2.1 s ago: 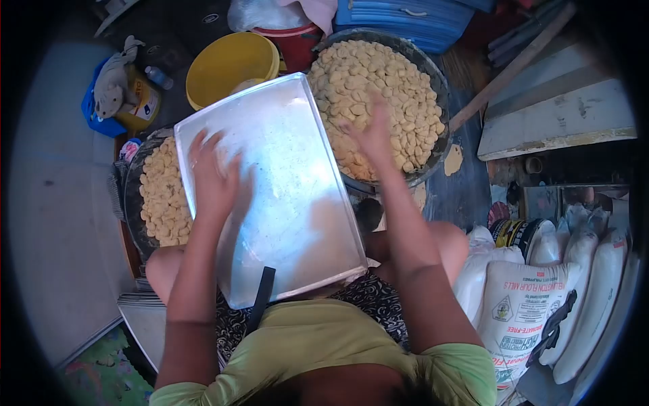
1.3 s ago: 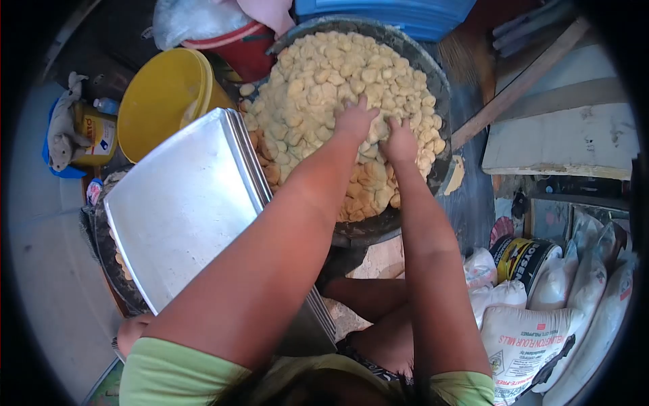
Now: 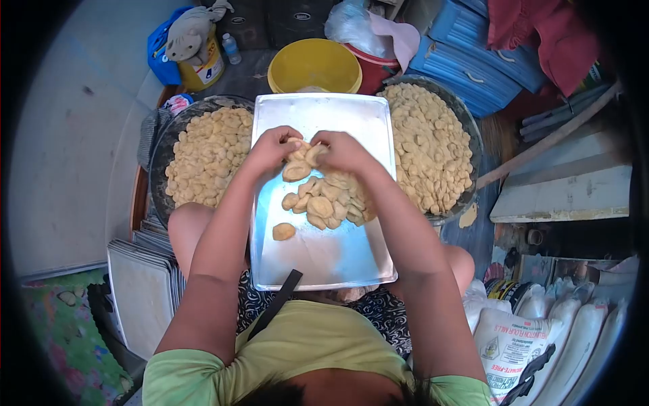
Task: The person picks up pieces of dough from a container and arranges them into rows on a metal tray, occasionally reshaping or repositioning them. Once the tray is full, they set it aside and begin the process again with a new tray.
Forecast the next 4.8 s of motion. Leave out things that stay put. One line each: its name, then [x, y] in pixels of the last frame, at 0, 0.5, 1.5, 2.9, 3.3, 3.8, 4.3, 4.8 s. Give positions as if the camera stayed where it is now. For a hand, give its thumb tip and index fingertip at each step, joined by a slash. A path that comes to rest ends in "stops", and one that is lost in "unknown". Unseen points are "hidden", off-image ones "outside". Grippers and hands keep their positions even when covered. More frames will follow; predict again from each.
left hand: [302, 142]/[303, 138] [271, 120]/[281, 107] [293, 134]/[298, 121] [289, 121]/[292, 102] [281, 135]/[280, 131] [276, 127]/[273, 119] [288, 119]/[286, 109] [322, 127]/[329, 123]
right hand: [314, 159]/[310, 141] [307, 119]/[304, 104] [345, 118]/[342, 97] [347, 122]/[348, 106] [306, 128]/[311, 115] [305, 147]/[307, 140] [334, 124]/[343, 114] [353, 118]/[358, 114]

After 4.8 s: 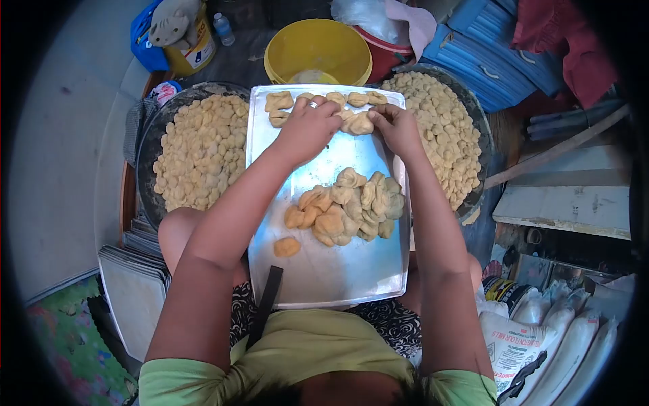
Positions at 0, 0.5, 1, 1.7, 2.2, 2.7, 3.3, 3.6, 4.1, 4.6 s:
left hand: [330, 127]/[338, 121] [355, 125]/[361, 115] [338, 129]/[352, 121] [284, 145]/[284, 126] [324, 144]/[324, 133] [355, 139]/[355, 132] [299, 226]/[313, 201] [276, 169]/[276, 149] [287, 174]/[295, 160] [286, 166]/[284, 145]
right hand: [365, 116]/[371, 110] [389, 120]/[394, 107] [349, 192]/[348, 170] [328, 150]/[329, 134] [351, 172]/[346, 162] [381, 166]/[378, 160] [368, 173]/[372, 153] [317, 165]/[322, 149] [338, 170]/[334, 151] [333, 188]/[326, 179]

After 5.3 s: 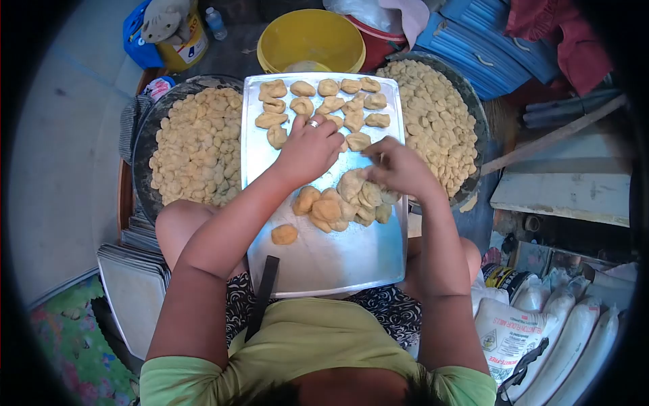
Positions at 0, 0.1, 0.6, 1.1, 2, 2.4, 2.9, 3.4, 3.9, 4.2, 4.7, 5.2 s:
large heap of dough pieces: [343, 203] [343, 203] [343, 203] [343, 203] [343, 203] [343, 203] [343, 203] [343, 203] [335, 233] [330, 238] [330, 238] [358, 224]
left hand: [334, 150]/[337, 140] [347, 146]/[350, 139] [351, 154]/[354, 148] [319, 189]/[330, 175] [314, 170]/[315, 163] [333, 172]/[338, 164] [356, 171]/[358, 161] [341, 177]/[344, 163] [291, 227]/[295, 215] [259, 185]/[259, 170] [292, 203]/[294, 184] [319, 196]/[330, 180]
right hand: [367, 170]/[370, 156] [368, 180]/[366, 167] [387, 146]/[386, 136] [390, 156]/[394, 145] [335, 158]/[343, 152] [361, 154]/[372, 155] [394, 164]/[395, 156] [388, 147]/[389, 136] [352, 211]/[349, 199] [305, 209]/[300, 189] [336, 197]/[338, 183] [358, 208]/[356, 201]

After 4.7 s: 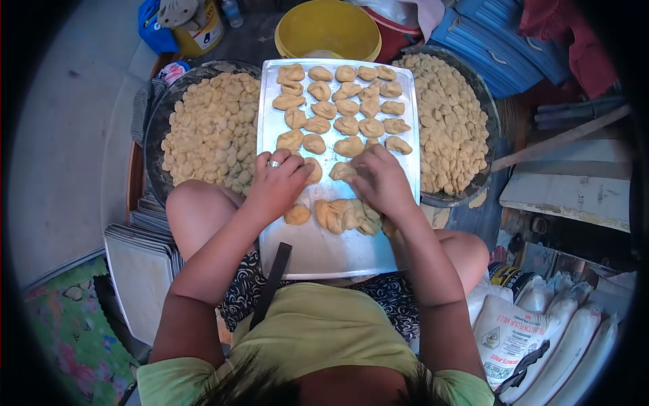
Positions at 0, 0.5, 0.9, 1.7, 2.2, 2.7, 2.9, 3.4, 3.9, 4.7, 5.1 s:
large heap of dough pieces: [350, 216] [373, 205] [380, 209] [375, 214] [375, 214] [375, 214] [375, 214] [375, 214] [351, 213] hidden hidden
left hand: [306, 184]/[309, 165] [333, 178]/[345, 163] [366, 214]/[360, 191] [344, 205]/[352, 195] [358, 176]/[370, 164] [384, 174]/[387, 161] [405, 175]/[401, 159] [326, 201]/[326, 185] [283, 192]/[288, 178] [303, 202]/[309, 190] [307, 195]/[312, 184]
right hand: [351, 179]/[353, 165] [372, 191]/[370, 184] [383, 197]/[377, 183] [405, 188]/[407, 174] [402, 174]/[400, 162] [417, 163]/[418, 154] [411, 168]/[413, 159] [402, 177]/[403, 171] [348, 199]/[351, 185] [347, 193]/[353, 185] [371, 206]/[377, 197]

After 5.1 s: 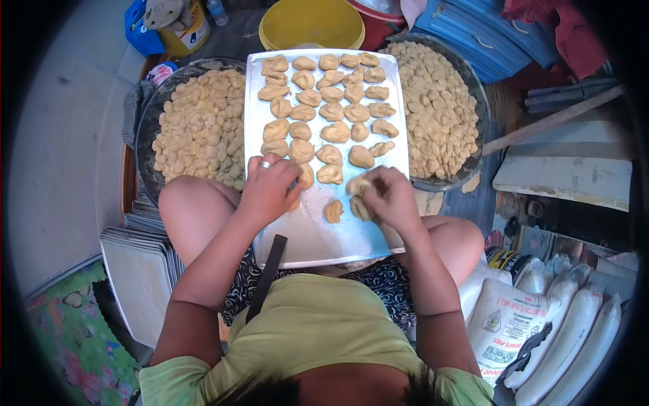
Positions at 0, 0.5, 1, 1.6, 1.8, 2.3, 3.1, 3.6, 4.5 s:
dough piece: [287, 202] [287, 202] [287, 202] [285, 200] [284, 199] [282, 198] [273, 198] [273, 198] hidden
left hand: [295, 181]/[299, 170] [335, 184]/[338, 171] [359, 175]/[360, 163] [319, 188]/[323, 176] [322, 187]/[330, 172] [276, 218]/[282, 203] [320, 212]/[326, 200] [347, 218]/[353, 205] [306, 218]/[310, 203]
right hand: [360, 190]/[365, 181] [372, 191]/[378, 176] [395, 173]/[393, 166] [381, 148]/[385, 142] [370, 175]/[373, 168] [317, 212]/[311, 200] [357, 212]/[359, 194] [391, 193]/[391, 183] [384, 176]/[387, 160]

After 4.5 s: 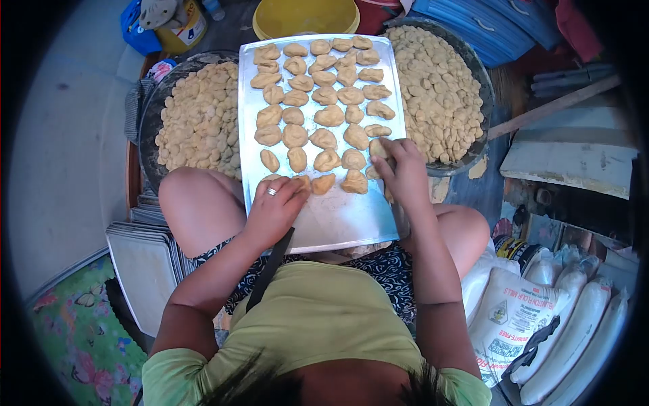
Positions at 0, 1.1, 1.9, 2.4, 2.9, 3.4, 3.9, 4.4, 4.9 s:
small handful of dough pieces: hidden hidden hidden [433, 138] [461, 127] [317, 228] [312, 220] [317, 211] [290, 227]
left hand: [302, 203]/[305, 188] [324, 192]/[334, 163] [284, 208]/[284, 176] [291, 205]/[288, 172] [272, 260]/[266, 257] [313, 243]/[311, 217] [305, 248]/[310, 232] [300, 240]/[305, 210] [294, 224]/[294, 205]
right hand: [381, 158]/[384, 142] [377, 162]/[382, 142] [324, 179]/[318, 169] [418, 146]/[427, 135] [464, 135]/[463, 127] [328, 230]/[325, 215] [316, 210]/[319, 194] [340, 211]/[347, 198] [352, 219]/[350, 204]

